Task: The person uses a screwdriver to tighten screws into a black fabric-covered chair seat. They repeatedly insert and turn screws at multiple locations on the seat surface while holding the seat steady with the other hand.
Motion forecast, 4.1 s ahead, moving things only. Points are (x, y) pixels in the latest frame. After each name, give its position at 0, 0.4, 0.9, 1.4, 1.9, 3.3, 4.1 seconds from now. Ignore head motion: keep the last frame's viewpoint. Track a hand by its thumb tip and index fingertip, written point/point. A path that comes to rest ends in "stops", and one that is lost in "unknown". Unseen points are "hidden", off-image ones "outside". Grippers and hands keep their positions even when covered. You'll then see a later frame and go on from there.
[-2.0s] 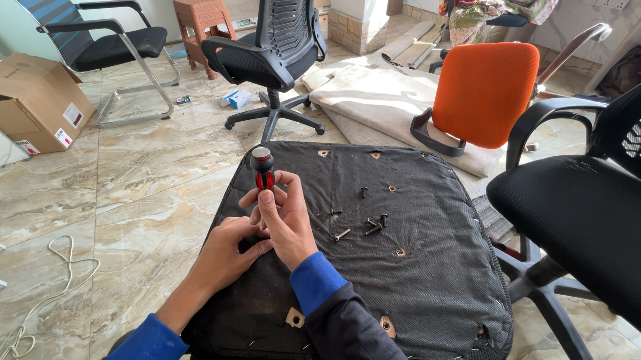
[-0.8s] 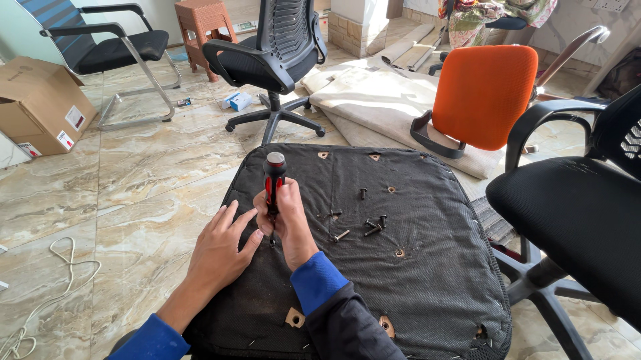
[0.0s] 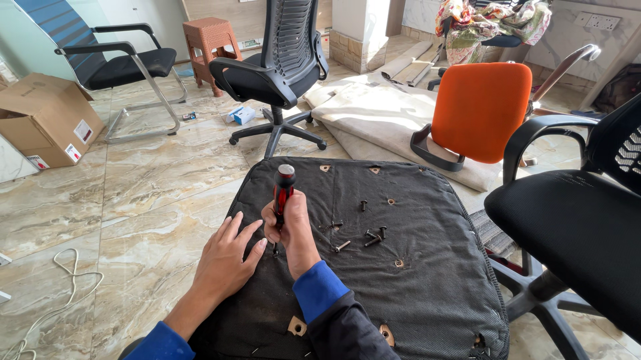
right hand: (299, 195)/(275, 202) (298, 200)/(270, 209) (296, 199)/(269, 211) (302, 195)/(267, 219) (301, 196)/(269, 217) (294, 195)/(265, 213) (297, 195)/(270, 222)

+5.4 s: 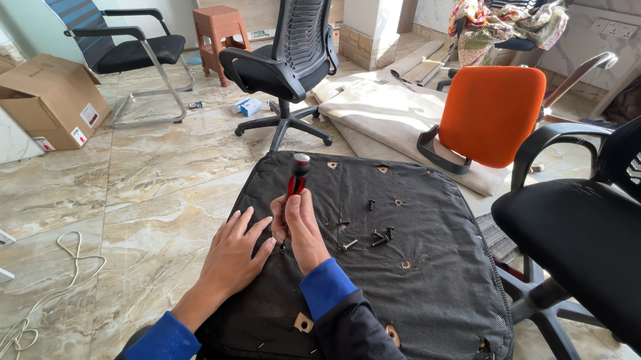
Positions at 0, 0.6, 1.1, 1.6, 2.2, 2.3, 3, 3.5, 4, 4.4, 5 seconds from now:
red and black screwdriver: (294, 192) (286, 192) (297, 191) (289, 192) (326, 196) (325, 199) (317, 204) stops
left hand: (272, 242)/(266, 218) (272, 243)/(266, 220) (274, 243)/(269, 219) (273, 243)/(269, 218) (289, 251)/(288, 242) (288, 250)/(285, 242) (291, 250)/(280, 242) (291, 245)/(276, 251) (291, 243)/(275, 253) (292, 244)/(275, 249) (286, 242)/(278, 237)
right hand: (300, 195)/(281, 207) (299, 193)/(274, 208) (303, 192)/(282, 206) (302, 192)/(278, 204) (335, 184)/(313, 190) (331, 185)/(312, 194) (321, 188)/(307, 201) (319, 189)/(305, 202) (322, 188)/(305, 202) stops

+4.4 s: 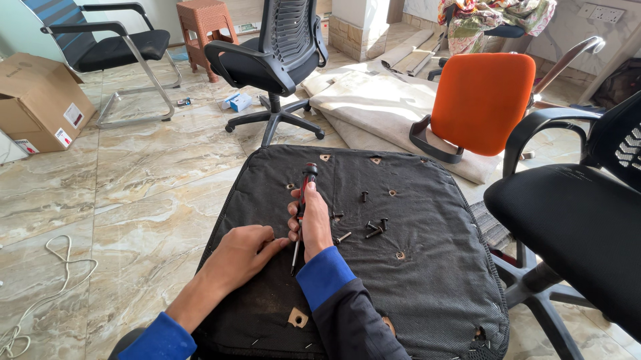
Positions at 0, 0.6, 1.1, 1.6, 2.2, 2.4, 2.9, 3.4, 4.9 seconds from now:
red and black screwdriver: (306, 198) (306, 199) (306, 199) (311, 186) (282, 189) (272, 188) (276, 187) stops
left hand: (282, 240)/(266, 245) (276, 238)/(268, 233) (277, 237)/(271, 233) (273, 252)/(274, 236) (276, 244)/(270, 236) (276, 244)/(271, 237) (277, 252)/(270, 237) (281, 263)/(266, 213) (281, 262)/(266, 215)
right hand: (313, 185)/(294, 196) (313, 186)/(295, 196) (312, 186)/(298, 186) (304, 185)/(302, 173) (281, 193)/(267, 178) (271, 195)/(258, 185) (279, 191)/(263, 185) (281, 190)/(266, 182) (276, 192)/(270, 186)

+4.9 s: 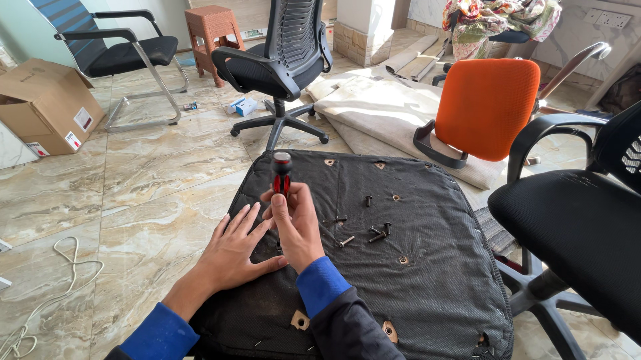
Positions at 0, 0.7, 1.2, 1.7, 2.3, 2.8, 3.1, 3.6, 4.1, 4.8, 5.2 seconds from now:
red and black screwdriver: (281, 189) (299, 192) (344, 184) (341, 217) (352, 240) (394, 220) (423, 232) (420, 249) (412, 255) (417, 252) (424, 237)
silver metal screw: (347, 241) (347, 241) (347, 241) (347, 241) hidden hidden hidden hidden hidden hidden (396, 246)
left hand: (284, 266)/(270, 219) (284, 266)/(270, 215) (284, 262)/(268, 210) (283, 262)/(269, 214) (283, 262)/(270, 215) (304, 271)/(299, 225) (340, 314)/(344, 266) (341, 315)/(345, 268) (340, 313)/(345, 269) (386, 276)/(381, 237) (400, 252)/(396, 240)
right hand: (280, 195)/(275, 189) (279, 195)/(281, 190) (329, 182)/(324, 189) (326, 229)/(334, 222) (360, 245)/(343, 231) (377, 225)/(369, 203) (399, 234)/(402, 217) (403, 251)/(406, 239) (403, 259)/(396, 240) (403, 256)/(394, 222) (418, 243)/(414, 215)

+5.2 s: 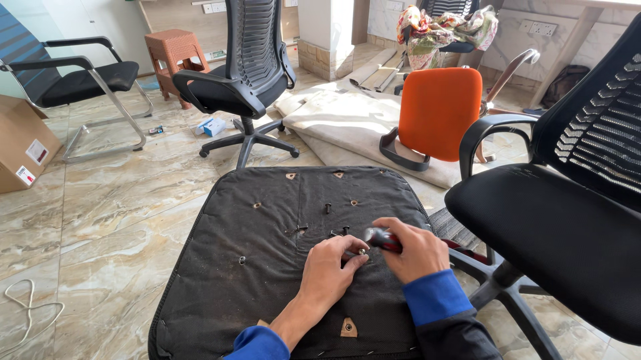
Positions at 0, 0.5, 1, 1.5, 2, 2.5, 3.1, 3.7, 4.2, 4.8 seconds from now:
red and black screwdriver: (389, 241) (384, 190) (366, 187) (372, 200) (361, 197) (372, 197) (359, 205) (371, 207) (381, 202) (383, 198)
left hand: (367, 257)/(363, 246) (363, 255)/(364, 247) (370, 254)/(365, 246) (365, 253)/(360, 245) (365, 254)/(362, 245) (366, 255)/(359, 243) (363, 264)/(356, 250) (357, 266)/(356, 256) (349, 264)/(351, 254) (346, 263)/(348, 253)
right hand: (384, 247)/(378, 220) (382, 158)/(366, 181) (377, 168)/(356, 160) (388, 187)/(368, 177) (373, 194)/(353, 184) (388, 196)/(356, 186) (377, 200)/(344, 195) (393, 201)/(353, 187) (393, 202)/(361, 193) (381, 199)/(366, 197)

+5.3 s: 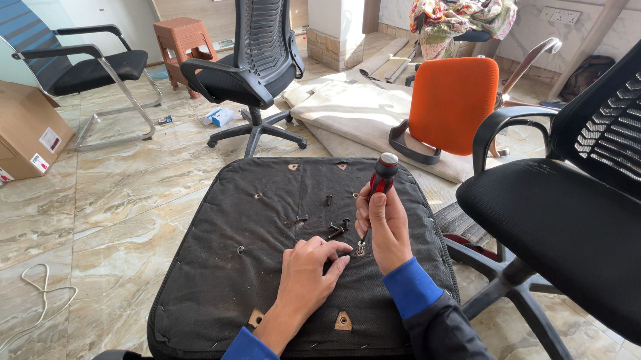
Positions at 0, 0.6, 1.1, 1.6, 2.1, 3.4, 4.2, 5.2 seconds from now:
left hand: (347, 259)/(348, 249) (361, 269)/(353, 254) (374, 248)/(364, 242) (368, 253)/(360, 242) (350, 258)/(338, 218) (356, 260)/(341, 224) stops

